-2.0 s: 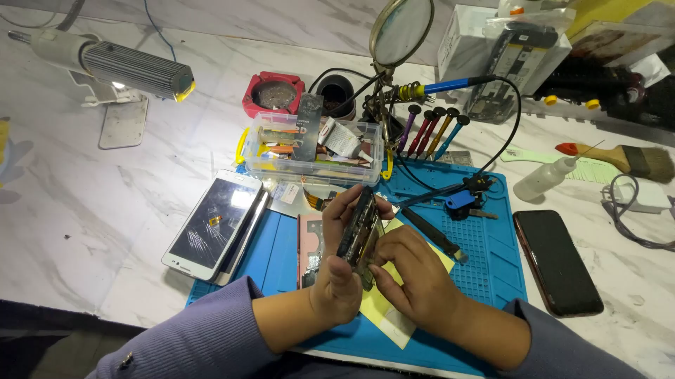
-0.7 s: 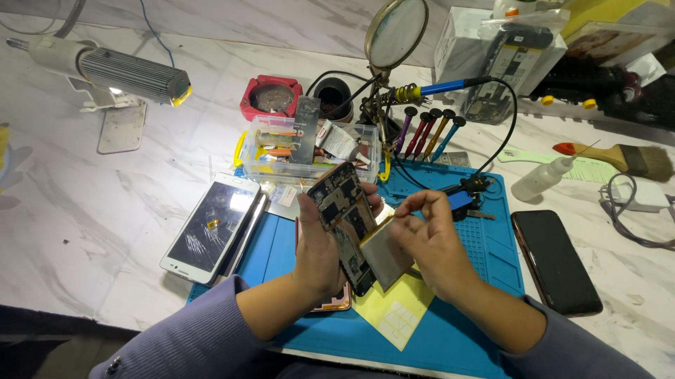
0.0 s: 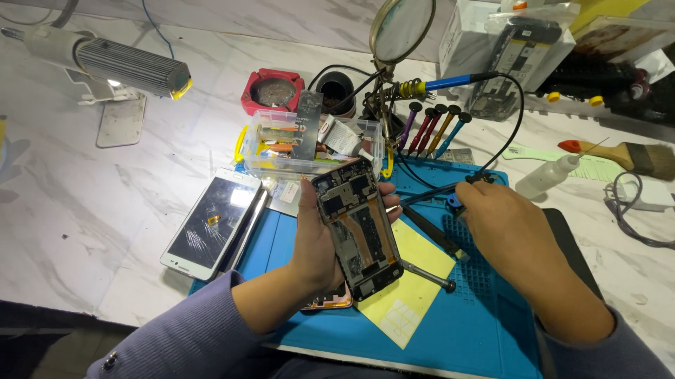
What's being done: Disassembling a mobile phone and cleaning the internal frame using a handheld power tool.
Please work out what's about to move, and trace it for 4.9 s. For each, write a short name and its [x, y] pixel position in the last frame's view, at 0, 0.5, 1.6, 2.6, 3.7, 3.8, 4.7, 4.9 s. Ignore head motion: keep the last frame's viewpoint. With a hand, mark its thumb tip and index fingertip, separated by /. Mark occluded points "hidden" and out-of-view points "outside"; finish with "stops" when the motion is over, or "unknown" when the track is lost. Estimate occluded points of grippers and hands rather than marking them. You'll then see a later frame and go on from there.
black phone internal frame: [358, 230] [385, 236] [396, 257] [392, 258] [376, 278] [375, 278] [394, 252] [395, 254]
left hand: [304, 179]/[385, 182] [371, 204]/[356, 165] [408, 265]/[412, 197] [377, 247]/[436, 224] [396, 235]/[390, 288] [395, 235]/[395, 285] [398, 275]/[407, 260] [399, 274]/[400, 263]
right hand: [478, 213]/[474, 213] [419, 227]/[413, 224] [395, 270]/[369, 256] [406, 290]/[407, 284] [391, 306]/[392, 314] [394, 309]/[393, 307] [397, 241]/[407, 235] [397, 243]/[410, 243]

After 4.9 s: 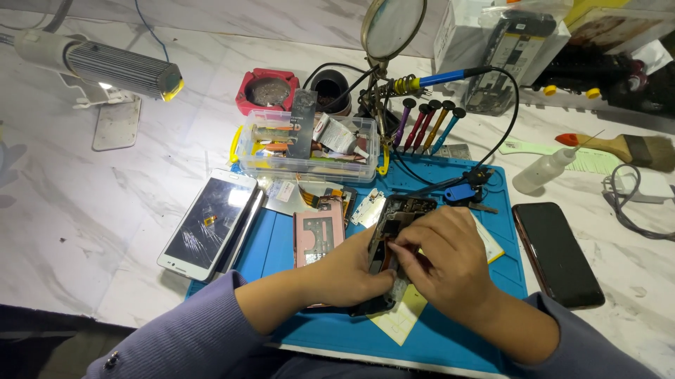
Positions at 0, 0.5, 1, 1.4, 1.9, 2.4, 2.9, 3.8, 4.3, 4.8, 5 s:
black phone internal frame: [390, 253] [379, 238] [379, 230] [372, 222] [370, 217] [374, 230] [387, 244] [395, 240] stops
phone screen with orange ribbon cable: hidden hidden [376, 232] [368, 222] [366, 219] [372, 232] [386, 246] [395, 245] stops
black-handled pry blade: hidden hidden [404, 219] [409, 225] [414, 230] [412, 221] [501, 219] [492, 276] [459, 281] [500, 258] [516, 225]
left hand: [395, 272]/[395, 262] [390, 254]/[418, 223] [382, 224]/[371, 162] [391, 231]/[355, 159] [390, 226]/[353, 153] [397, 237]/[353, 157] [412, 260]/[368, 166] [397, 239]/[382, 215] stops
right hand: [391, 242]/[404, 242] [431, 252]/[443, 263] [380, 267]/[376, 253] [401, 232]/[402, 235] [420, 250]/[428, 223] [422, 236]/[426, 229] [465, 212]/[481, 196] [452, 250]/[478, 247] [434, 251]/[438, 253] [451, 236]/[466, 234] [470, 221]/[488, 209]

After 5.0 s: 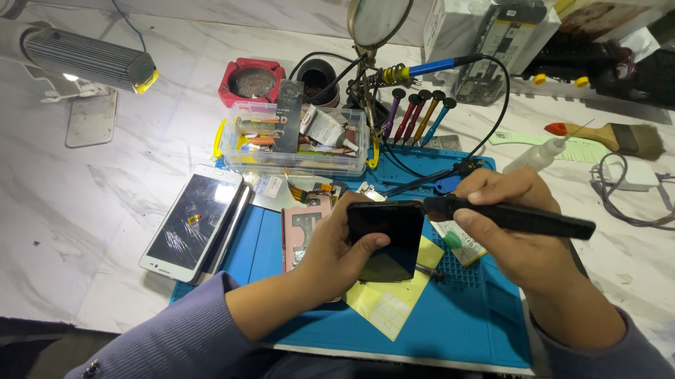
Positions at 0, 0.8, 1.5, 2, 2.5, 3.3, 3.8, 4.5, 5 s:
black phone internal frame: [386, 239] [391, 248] [389, 242] [389, 239] [388, 240] [382, 237] [376, 228] [384, 236] [390, 241]
phone screen with orange ribbon cable: [386, 243] [390, 253] [388, 247] [388, 245] [387, 246] [381, 240] [373, 230] [379, 240] [383, 247]
black-handled pry blade: [508, 218] [505, 212] [517, 225] [513, 250] [462, 281] [477, 231] [447, 259] [465, 248] [463, 255]
left hand: [385, 235]/[372, 214] [391, 248]/[380, 228] [388, 240]/[376, 223] [388, 234]/[373, 218] [385, 237]/[373, 224] [377, 222]/[367, 210] [367, 209]/[353, 163] [370, 214]/[369, 193] [378, 223]/[378, 201]
right hand: [461, 215]/[480, 203] [472, 223]/[484, 209] [472, 228]/[487, 212] [460, 234]/[472, 223] [430, 247]/[435, 226] [430, 231]/[433, 228] [407, 240]/[418, 243] [418, 241]/[428, 233] [411, 245]/[417, 240]

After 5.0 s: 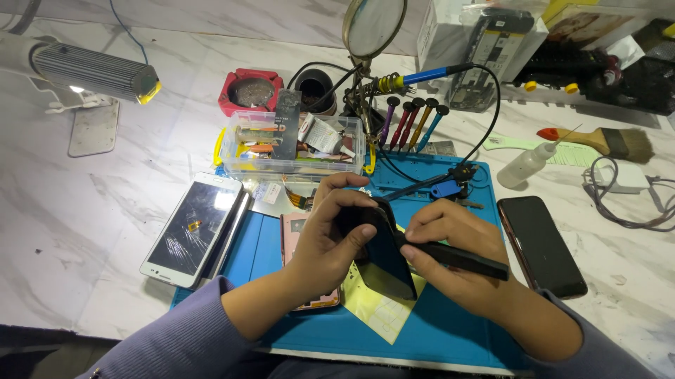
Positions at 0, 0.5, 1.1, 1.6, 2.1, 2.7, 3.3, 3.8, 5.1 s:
black phone internal frame: [384, 244] [375, 224] [379, 239] [399, 202] [418, 176] [411, 186] [407, 191] [395, 203] [380, 209]
phone screen with orange ribbon cable: [378, 251] [353, 234] [353, 252] [326, 233] [288, 213] [305, 231] [295, 259] [294, 267] [294, 267]
black-handled pry blade: [454, 257] [427, 297] [430, 228] [456, 209] [474, 195] [468, 198] [462, 202] [454, 210] hidden
left hand: [372, 227]/[372, 206] [376, 225]/[346, 194] [358, 224]/[346, 200] [322, 198]/[313, 164] [287, 176]/[310, 136] [301, 178]/[324, 159] [308, 181]/[307, 170] [360, 208]/[367, 208] [373, 226]/[379, 217]
right hand: [404, 248]/[410, 243] [397, 268]/[391, 262] [403, 212]/[391, 222] [439, 184]/[414, 177] [466, 165]/[438, 159] [458, 171]/[432, 166] [452, 174]/[424, 171] [446, 183]/[413, 182] [408, 210]/[411, 213]

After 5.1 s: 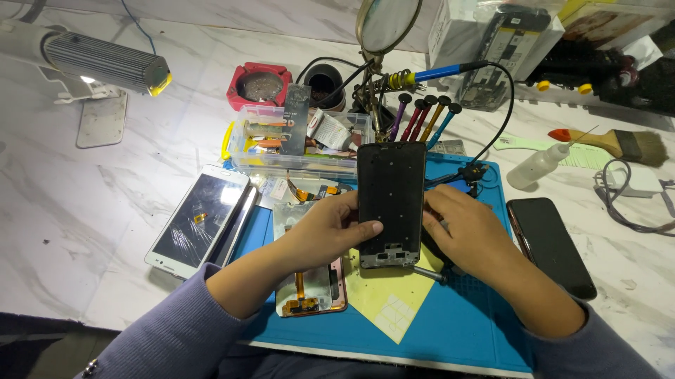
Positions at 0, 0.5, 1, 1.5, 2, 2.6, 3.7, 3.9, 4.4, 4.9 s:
black phone internal frame: [390, 205] [391, 211] [400, 231] [392, 230] [386, 224] [328, 167] [269, 153] [258, 153] [227, 147] [216, 131]
gray precision screwdriver: [422, 272] [422, 272] [422, 272] [422, 272] [422, 272] [422, 272] [422, 272] [401, 262] [406, 234] [402, 238]
left hand: [383, 223]/[389, 214] [385, 230]/[390, 222] [399, 255]/[404, 222] [391, 269]/[396, 187] [391, 237]/[397, 183] [305, 156]/[339, 148] [245, 156]/[272, 124] [230, 157]/[255, 123] [204, 155]/[214, 117] [192, 156]/[195, 101]
right hand: [418, 208]/[421, 211] [423, 204]/[410, 220] [424, 210]/[406, 228] [417, 211]/[403, 228] [400, 215]/[382, 230] [450, 190]/[448, 181] [410, 243]/[410, 235] [401, 269]/[410, 258] [411, 243]/[413, 239] [399, 233]/[407, 235]

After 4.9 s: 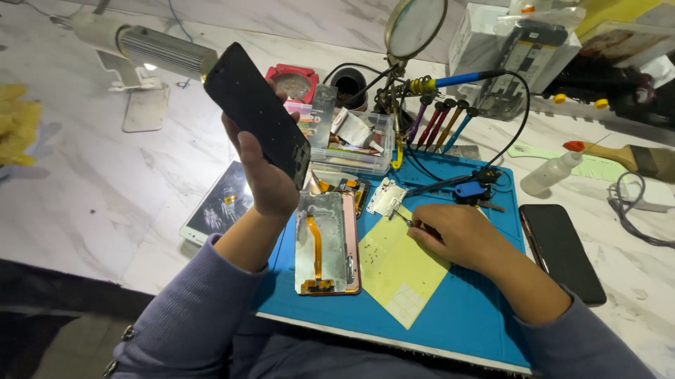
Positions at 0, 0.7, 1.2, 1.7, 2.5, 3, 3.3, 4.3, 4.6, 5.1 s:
black phone internal frame: [259, 116] [373, 183] [409, 180] [373, 160] [393, 177] [398, 175] [397, 171] [385, 173] stops
gray precision screwdriver: [416, 227] [415, 227] [429, 243] stops
left hand: [239, 134]/[243, 89] [373, 229]/[386, 173] [389, 231]/[406, 163] [361, 156]/[380, 126] [371, 152]/[392, 159] [379, 162]/[396, 149] [370, 152]/[385, 144] [362, 147]/[373, 147] [358, 150]/[372, 147] [355, 149]/[369, 142]
right hand: [412, 228]/[419, 231] [414, 228]/[411, 208] [432, 217]/[432, 204] [458, 164]/[457, 158] [427, 186]/[429, 161] stops

